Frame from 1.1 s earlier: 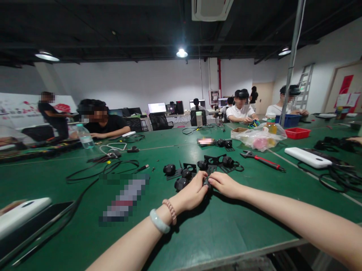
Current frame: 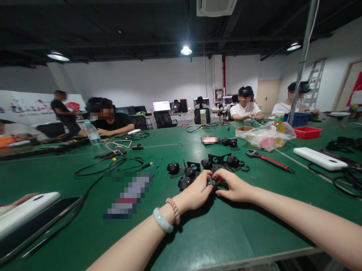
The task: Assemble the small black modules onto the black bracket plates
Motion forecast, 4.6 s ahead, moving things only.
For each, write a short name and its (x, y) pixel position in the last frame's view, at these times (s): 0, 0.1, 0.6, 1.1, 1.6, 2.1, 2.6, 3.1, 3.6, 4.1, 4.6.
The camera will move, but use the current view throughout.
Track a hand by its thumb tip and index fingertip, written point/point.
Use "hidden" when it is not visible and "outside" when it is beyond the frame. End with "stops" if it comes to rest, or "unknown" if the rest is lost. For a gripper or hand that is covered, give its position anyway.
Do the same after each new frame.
right hand: (219, 194)/(213, 181) (219, 193)/(213, 182) (218, 192)/(213, 182) (217, 189)/(213, 182) (216, 186)/(213, 181) (215, 182)/(215, 184) (215, 180)/(217, 185) (216, 178)/(216, 184) (223, 194)/(216, 178) (221, 193)/(216, 182) (220, 191)/(215, 182)

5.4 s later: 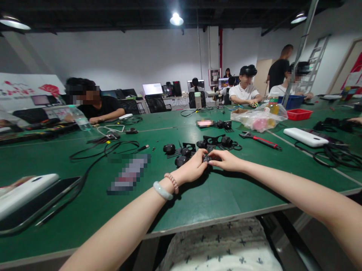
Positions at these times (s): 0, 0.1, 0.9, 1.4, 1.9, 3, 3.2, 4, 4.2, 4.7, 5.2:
red-handled adjustable wrench: (260, 140) (260, 140) (260, 140) (260, 140) (261, 140) (228, 147) (228, 145) (223, 148) stops
black module with bracket plate: (206, 159) (207, 160) (206, 159) (206, 162) (202, 154) (192, 148) (192, 148) (192, 148) (192, 149) (192, 153) (193, 152)
left hand: (208, 162)/(209, 154) (208, 162)/(209, 154) (207, 162)/(209, 152) (211, 170)/(210, 151) (209, 162)/(205, 145) (188, 148)/(194, 137) (188, 148)/(194, 136) (191, 151)/(194, 138) (188, 151)/(195, 139) (186, 154)/(198, 140) (188, 154)/(198, 142)
right hand: (211, 164)/(207, 160) (210, 163)/(208, 160) (209, 159)/(208, 161) (226, 140)/(227, 138) (253, 138)/(258, 137) (222, 148)/(222, 142) (222, 148)/(222, 144) (219, 152)/(220, 149) (219, 152)/(221, 150) (220, 154)/(222, 151) (220, 155)/(222, 153)

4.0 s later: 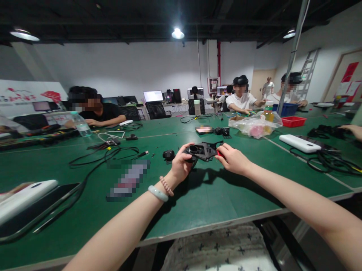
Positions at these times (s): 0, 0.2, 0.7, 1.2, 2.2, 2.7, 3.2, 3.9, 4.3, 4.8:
left hand: (190, 157)/(194, 144) (188, 157)/(195, 145) (186, 159)/(198, 146) (188, 160)/(197, 148) (193, 160)/(193, 144) (198, 159)/(192, 143) (199, 160)/(194, 142) unknown
right hand: (218, 158)/(218, 154) (217, 158)/(219, 155) (218, 159)/(220, 157) (218, 160)/(220, 159) stops

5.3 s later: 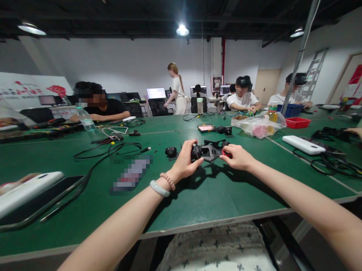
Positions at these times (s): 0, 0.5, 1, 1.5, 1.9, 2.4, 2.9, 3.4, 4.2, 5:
red-handled adjustable wrench: (225, 154) (250, 140) (261, 143) (265, 145) stops
black module with bracket plate: (196, 152) (204, 160) (209, 164) (211, 165) (211, 166) (210, 165) (213, 163) (241, 135) (243, 139) (238, 140)
left hand: (202, 159)/(199, 142) (207, 168)/(209, 150) (209, 173)/(212, 154) (211, 174)/(214, 154) (214, 175)/(214, 155) (214, 175)/(215, 156) (214, 175)/(214, 153) (201, 164)/(198, 144) (193, 165)/(186, 156) (193, 164)/(187, 155)
right hand: (222, 158)/(225, 157) (244, 140)/(249, 141) (253, 141)/(260, 141) (257, 143)/(263, 143) (259, 143)/(262, 140) (214, 168)/(209, 160) (212, 174)/(208, 156) (237, 139)/(240, 131) (241, 141)/(245, 136) (235, 140)/(238, 136)

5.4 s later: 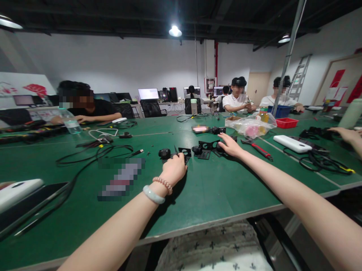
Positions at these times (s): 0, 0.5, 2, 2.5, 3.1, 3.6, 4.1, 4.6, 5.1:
small round black module: (221, 148) (222, 149) (209, 171) (202, 168) (203, 167) (204, 169) (207, 170) stops
black bracket plate: (213, 147) (214, 149) (213, 168) (210, 169) (212, 167) (213, 168) (211, 169) stops
left hand: (188, 166)/(182, 158) (187, 166)/(182, 158) (212, 179)/(212, 169) (207, 174)/(200, 168) (209, 178)/(204, 167) (210, 178)/(207, 166) (215, 182)/(211, 162) stops
right hand: (221, 143)/(219, 136) (218, 155)/(215, 143) (207, 165)/(205, 163) (207, 166)/(205, 160) (208, 173)/(204, 164) (208, 176)/(203, 164) (207, 177)/(202, 162) (226, 153)/(228, 147) (221, 158)/(221, 157)

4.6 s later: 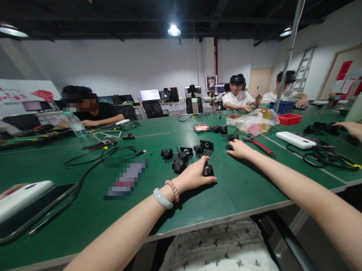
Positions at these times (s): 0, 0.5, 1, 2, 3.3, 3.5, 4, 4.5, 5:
small round black module: (208, 170) (208, 170) (205, 169) (202, 164) (203, 165) (204, 167) (206, 169) stops
black bracket plate: (212, 169) (212, 170) (209, 168) (206, 163) (207, 165) (207, 166) (209, 168) (211, 168) (212, 168)
black ring nut: (231, 151) (230, 151) (229, 152) (212, 162) (209, 163) (209, 163) hidden hidden hidden
left hand: (216, 180)/(211, 161) (216, 181)/(213, 162) (212, 178)/(208, 160) (211, 173)/(205, 156) (213, 175)/(207, 156) (213, 176)/(207, 157) (213, 179)/(209, 157) stops
right hand: (227, 152)/(229, 145) (222, 156)/(223, 155) (228, 156)/(227, 151) (215, 169)/(208, 159) (211, 171)/(206, 161) (210, 170)/(207, 163) (209, 162)/(212, 164) (210, 157)/(214, 173) (209, 158)/(216, 173)

